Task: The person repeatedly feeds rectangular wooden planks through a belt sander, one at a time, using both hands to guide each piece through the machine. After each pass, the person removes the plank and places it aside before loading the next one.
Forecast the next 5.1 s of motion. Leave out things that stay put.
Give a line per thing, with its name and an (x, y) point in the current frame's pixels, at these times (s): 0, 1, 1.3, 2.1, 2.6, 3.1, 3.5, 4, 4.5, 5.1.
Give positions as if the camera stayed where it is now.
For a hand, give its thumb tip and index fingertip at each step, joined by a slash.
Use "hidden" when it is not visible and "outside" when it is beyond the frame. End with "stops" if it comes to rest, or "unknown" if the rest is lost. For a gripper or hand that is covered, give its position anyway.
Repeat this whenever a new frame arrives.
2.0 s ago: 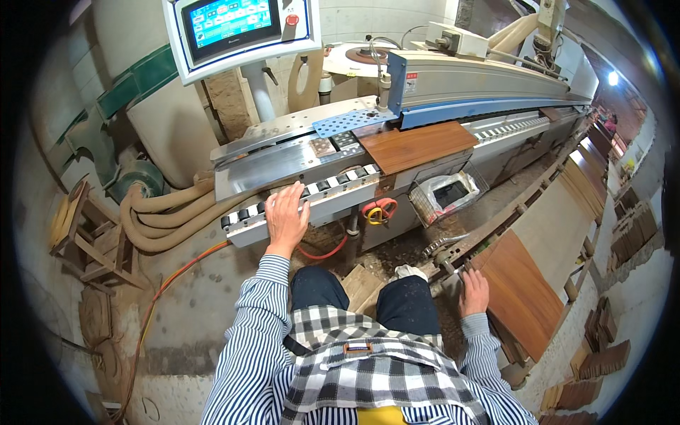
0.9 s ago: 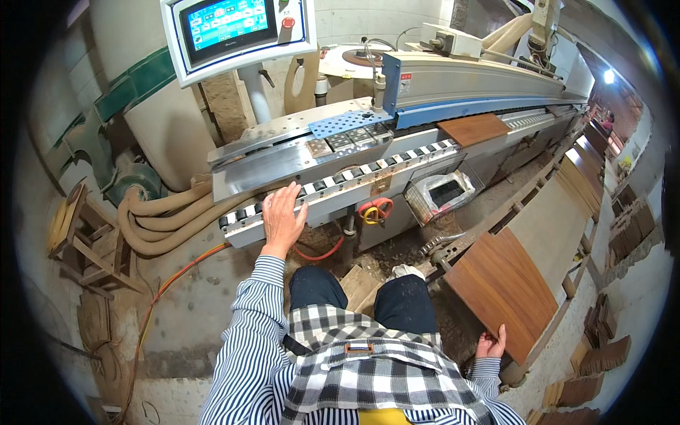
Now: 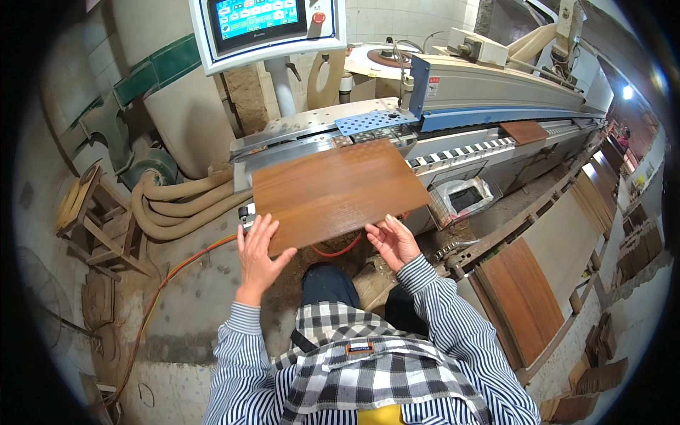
brown wooden plank: (338, 194) (348, 166) (358, 164) (515, 132) stops
brown wooden plank: (523, 296) (523, 296) (523, 296) (523, 296) (527, 298) (522, 300) (508, 303) (501, 284) (368, 208) (323, 171)
left hand: (294, 250)/(275, 223) (273, 214)/(253, 192) (263, 218)/(249, 199) (325, 200)/(318, 177) (325, 202)/(320, 180) (324, 202)/(319, 181) (324, 202)/(319, 181) (324, 217)/(317, 191) (321, 273)/(307, 238) (278, 214)/(258, 192)
right hand: (390, 219)/(381, 215) (412, 310)/(412, 301) (412, 310)/(412, 301) (431, 295)/(432, 286) (475, 284)/(476, 266) (512, 317)/(501, 319) (496, 326)/(484, 325) (507, 326)/(505, 321) (406, 229)/(402, 226) (406, 302)/(408, 290)

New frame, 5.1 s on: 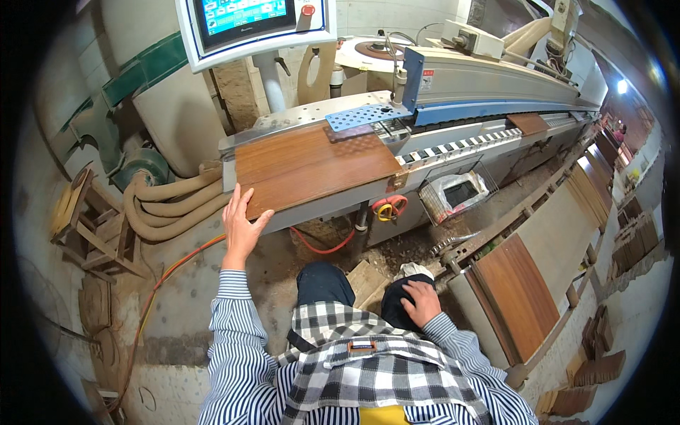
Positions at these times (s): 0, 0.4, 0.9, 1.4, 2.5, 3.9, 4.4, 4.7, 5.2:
brown wooden plank: (316, 168) (321, 170) (331, 171) (365, 162) (526, 131) stops
brown wooden plank: (517, 293) (517, 293) (517, 293) (517, 293) (518, 297) (412, 217) (326, 177) (324, 169) (326, 166)
left hand: (270, 212)/(250, 190) (269, 212)/(245, 187) (252, 218)/(240, 199) (289, 205)/(276, 184) (317, 199)/(311, 178) (337, 275)/(326, 235) (276, 229)/(259, 209) (273, 212)/(253, 193) (272, 211)/(252, 190)

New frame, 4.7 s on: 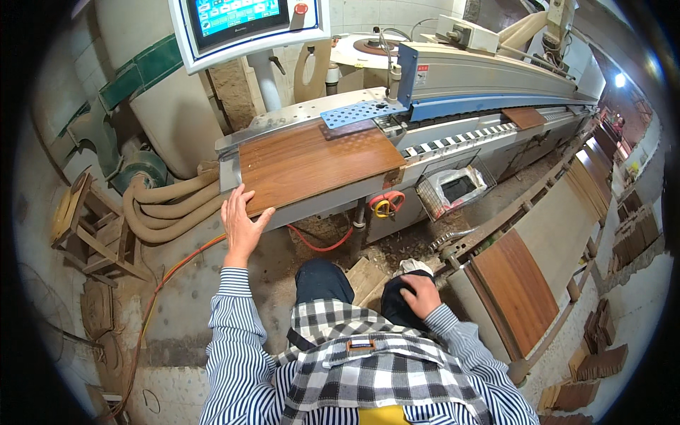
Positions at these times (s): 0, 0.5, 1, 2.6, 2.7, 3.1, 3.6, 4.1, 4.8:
brown wooden plank: (319, 167) (326, 164) (333, 166) (558, 115) stops
brown wooden plank: (516, 290) (516, 290) (516, 290) (518, 288) (518, 288) (505, 291) (503, 285) (394, 210) (299, 167)
left hand: (270, 210)/(250, 192) (270, 210)/(249, 189) (254, 215)/(245, 198) (315, 199)/(310, 176) (315, 198)/(309, 176) (315, 199)/(310, 176) (315, 202)/(310, 177) (334, 273)/(324, 234) (263, 213)/(242, 190)
right hand: (403, 291)/(403, 279) (405, 303)/(405, 293) (405, 302)/(405, 293) (479, 305)/(475, 305) (487, 305)/(479, 307) (484, 305)/(475, 308) (504, 317)/(501, 314) (426, 241)/(422, 239) (399, 285)/(397, 271)

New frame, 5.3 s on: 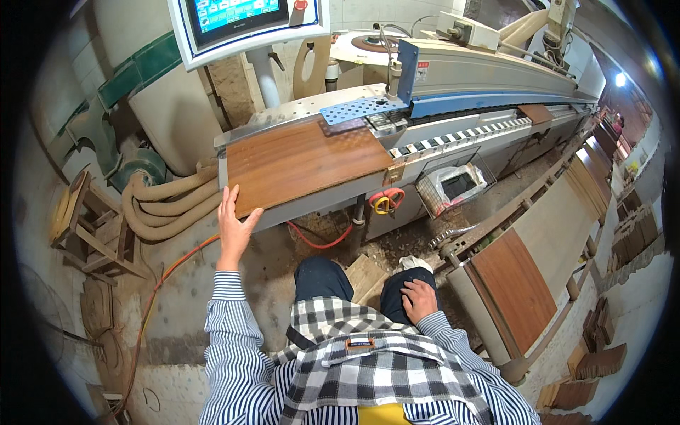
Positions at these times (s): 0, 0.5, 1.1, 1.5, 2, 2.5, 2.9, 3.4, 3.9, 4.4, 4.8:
brown wooden plank: (305, 164) (338, 160) (556, 113) stops
brown wooden plank: (514, 288) (514, 288) (514, 288) (520, 290) (513, 292) (501, 294) (496, 281) (376, 205) (309, 168) (316, 163) (320, 162)
left hand: (258, 211)/(235, 187) (253, 213)/(235, 192) (312, 194)/(302, 169) (313, 194)/(306, 172) (310, 195)/(302, 174) (310, 195)/(304, 174) (310, 201)/(304, 177) (329, 270)/(316, 235) (273, 213)/(256, 193) (271, 206)/(245, 186) (259, 211)/(243, 190)
right hand: (405, 298)/(404, 290) (404, 298)/(404, 290) (426, 285)/(426, 275) (471, 275)/(471, 255) (487, 301)/(478, 304) (496, 317)/(489, 318) (497, 317)/(496, 314) (411, 231)/(407, 228) (397, 242)/(388, 233) (407, 300)/(406, 290) (407, 299)/(406, 291)

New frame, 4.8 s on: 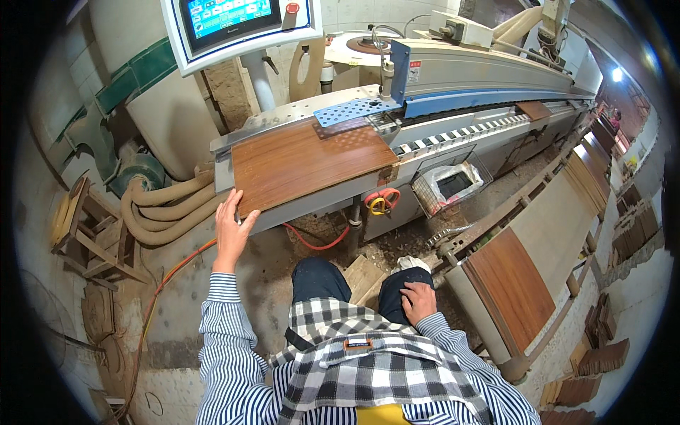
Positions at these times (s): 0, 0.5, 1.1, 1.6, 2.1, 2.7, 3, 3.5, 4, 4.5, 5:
brown wooden plank: (311, 164) (320, 161) (547, 108) stops
brown wooden plank: (511, 288) (511, 288) (511, 288) (514, 285) (511, 286) (504, 285) (495, 290) (467, 256) (329, 196) (296, 167) (305, 167)
left hand: (256, 213)/(240, 193) (265, 209)/(250, 189) (309, 197)/(302, 174) (307, 199)/(301, 175) unknown
right hand: (405, 299)/(404, 291) (404, 298)/(404, 291) (444, 277)/(447, 262) (462, 289)/(464, 272) (487, 306)/(476, 316) (478, 310)/(474, 312) (498, 315)/(492, 315) (482, 297)/(481, 292) (376, 213)/(372, 215) (402, 289)/(401, 280) (407, 300)/(405, 293)

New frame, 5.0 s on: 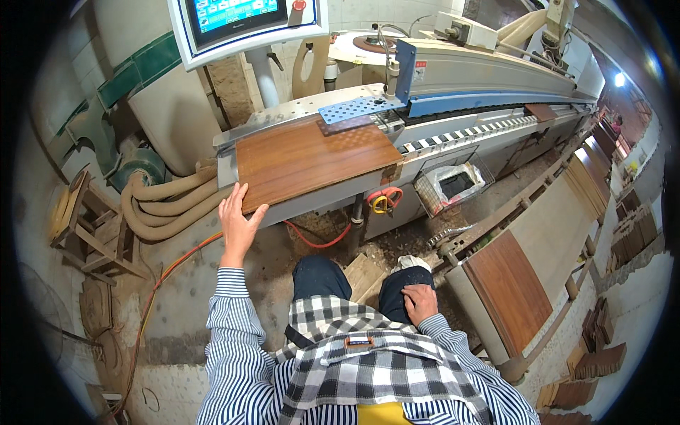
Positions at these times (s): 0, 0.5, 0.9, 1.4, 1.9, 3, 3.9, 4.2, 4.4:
brown wooden plank: (316, 161) (332, 157) (365, 149) (509, 118) stops
brown wooden plank: (509, 290) (509, 290) (509, 290) (514, 288) (511, 292) (498, 287) (314, 172) (314, 162) (316, 161)
left hand: (264, 207)/(244, 186) (265, 206)/(249, 191) (306, 192)/(291, 175) (311, 192)/(305, 171) (310, 192)/(305, 173) (308, 200)/(303, 179) (274, 224)/(258, 202) (276, 205)/(257, 186) (274, 203)/(251, 184)
right hand: (407, 299)/(405, 292) (406, 298)/(405, 292) (408, 297)/(406, 291) (463, 275)/(465, 255) (461, 304)/(465, 295) (495, 319)/(493, 317) (377, 212)/(365, 203) (403, 284)/(403, 270) (403, 305)/(403, 293)

